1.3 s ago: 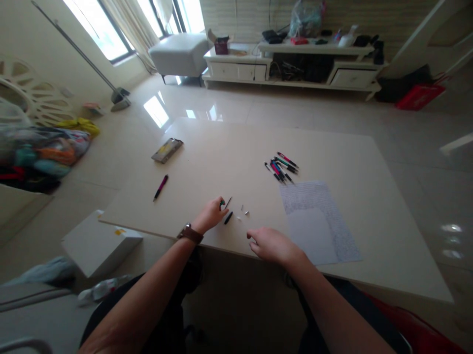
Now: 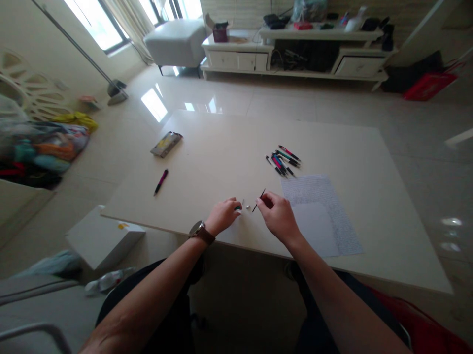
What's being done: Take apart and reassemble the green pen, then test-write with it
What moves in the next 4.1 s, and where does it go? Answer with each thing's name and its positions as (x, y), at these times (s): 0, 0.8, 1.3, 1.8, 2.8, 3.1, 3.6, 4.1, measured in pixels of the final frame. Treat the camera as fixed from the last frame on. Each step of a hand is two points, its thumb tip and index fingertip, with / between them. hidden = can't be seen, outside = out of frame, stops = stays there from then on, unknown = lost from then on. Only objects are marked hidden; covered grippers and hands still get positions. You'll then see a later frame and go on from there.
thin ink refill: (259, 200) (285, 185) (341, 185) (312, 193) (264, 191) (272, 189) (265, 190) (264, 190)
small white pen clicker part: (240, 213) (240, 213) (240, 213) (306, 196) (253, 203) (253, 200) (253, 197) (251, 195)
left hand: (239, 214)/(242, 211) (250, 210)/(250, 210) (249, 211)/(251, 211) (247, 211)/(251, 210) (254, 206)/(253, 207) (253, 201)/(251, 201) stops
right hand: (258, 200)/(261, 209) (287, 183)/(287, 186) (335, 189)/(334, 192) (309, 199)/(308, 199) (251, 202)/(257, 203) (270, 181)/(264, 190) (269, 180)/(268, 187) (266, 183)/(266, 188)

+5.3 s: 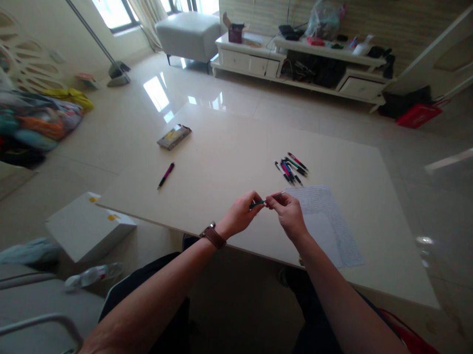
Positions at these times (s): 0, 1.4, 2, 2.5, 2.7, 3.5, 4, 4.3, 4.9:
green pen (barrel): (257, 204) (236, 199) (239, 198) (228, 193) (223, 191) (230, 197) (236, 198) (234, 200) (228, 195)
thin ink refill: (273, 200) (259, 194) (256, 191) (240, 182) (234, 182) (242, 194) (246, 195) (244, 197) (237, 192)
small pen spring: hidden hidden hidden hidden (252, 200) (250, 192) (251, 194) (250, 195) (243, 191)
left hand: (264, 205)/(261, 207) (252, 198)/(252, 198) (251, 198)/(254, 201) (234, 189)/(238, 190) (232, 188)/(237, 189) (238, 196)/(241, 201) (241, 198)/(242, 203) (238, 204)/(242, 199) (232, 201)/(234, 197)
right hand: (266, 197)/(269, 200) (251, 196)/(250, 196) (247, 196)/(243, 193) (255, 207)/(251, 204) (253, 206)/(250, 200) (252, 192)/(253, 191) (252, 196)/(253, 196) (247, 206)/(247, 193) (249, 209)/(248, 210)

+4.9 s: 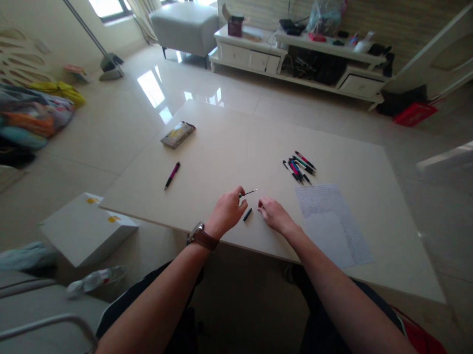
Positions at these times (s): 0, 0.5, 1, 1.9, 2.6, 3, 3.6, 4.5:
green pen (barrel): (240, 196) (238, 194) (247, 197) (253, 205) (251, 200) (253, 201) stops
black pen grip sleeve: (248, 214) (252, 207) (272, 197) (263, 206) (262, 199) stops
silver pen tip cone: (259, 208) hidden hidden hidden (272, 199) stops
left hand: (244, 201)/(246, 197) (244, 197)/(245, 198) (253, 199)/(252, 204) (262, 210)/(261, 204) (258, 202)/(256, 201) stops
right hand: (259, 209)/(258, 210) (257, 208)/(256, 210) (276, 200)/(275, 202) (267, 207)/(263, 207) (269, 201)/(271, 200) (268, 202)/(270, 203) (268, 202)/(269, 201) (270, 198)/(272, 207)

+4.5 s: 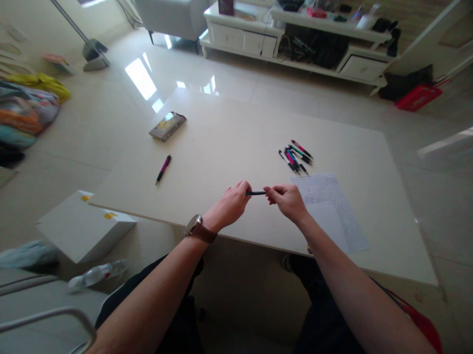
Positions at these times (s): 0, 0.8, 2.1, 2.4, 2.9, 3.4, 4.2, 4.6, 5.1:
green pen (barrel): (248, 194) (250, 192) (253, 195) (253, 194) (253, 195) (280, 203) (391, 219) (402, 225) (381, 218)
black pen grip sleeve: (257, 193) (259, 192) (262, 194) (262, 194) (261, 195) (289, 206) (368, 230) (373, 233) (358, 229)
silver pen tip cone: (266, 193) (270, 192) (273, 194) (271, 194) (270, 195) (299, 207) (360, 234) (364, 236) (351, 233)
left hand: (250, 196)/(250, 197) (252, 195)/(251, 194) (255, 197)/(254, 196) (255, 197)/(254, 197) (255, 197)/(254, 197) (273, 207)/(282, 197) (276, 252)/(302, 237) (269, 247)/(295, 235) (268, 247)/(294, 239)
right hand: (263, 189)/(266, 199) (274, 182)/(269, 196) (274, 185)/(276, 204) (269, 191)/(272, 201) (269, 191)/(275, 205) (282, 208)/(278, 209) (410, 208)/(399, 223) (422, 217)/(409, 226) (394, 209)/(384, 215)

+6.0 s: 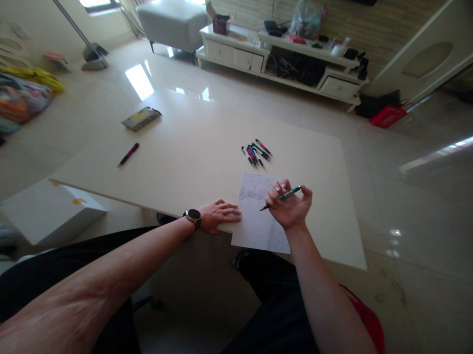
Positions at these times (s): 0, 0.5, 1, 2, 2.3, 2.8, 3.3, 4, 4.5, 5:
green pen (barrel): (288, 194) (282, 190) (283, 191) (283, 192) (283, 192) (284, 191) (283, 197) (267, 204) stops
black pen grip sleeve: (268, 206) (266, 203) (265, 202) (265, 202) (265, 201) (265, 202) (269, 202) (257, 202) stops
right hand: (303, 183)/(290, 189) (293, 178)/(287, 189) (293, 184)/(289, 184) (295, 184)/(291, 184) (294, 184)/(291, 187) (295, 183)/(289, 188) (283, 180)/(276, 188) (252, 202)/(253, 204) stops

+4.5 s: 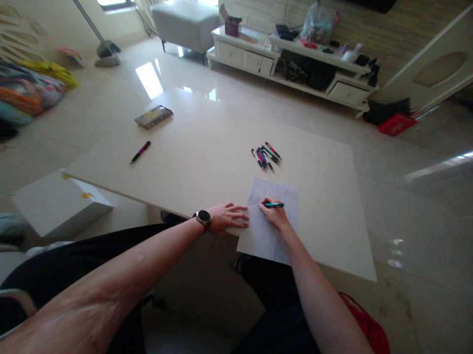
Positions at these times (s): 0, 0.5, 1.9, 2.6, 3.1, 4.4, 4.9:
green pen (barrel): (274, 206) (275, 207) (275, 206) (274, 206) (281, 199) (205, 153) (135, 161)
right hand: (261, 205)/(262, 209) (261, 203)/(262, 207) (262, 205)/(263, 208) (261, 206)/(263, 209) (271, 193)/(267, 197) (209, 157)/(204, 156) (135, 166)/(138, 169)

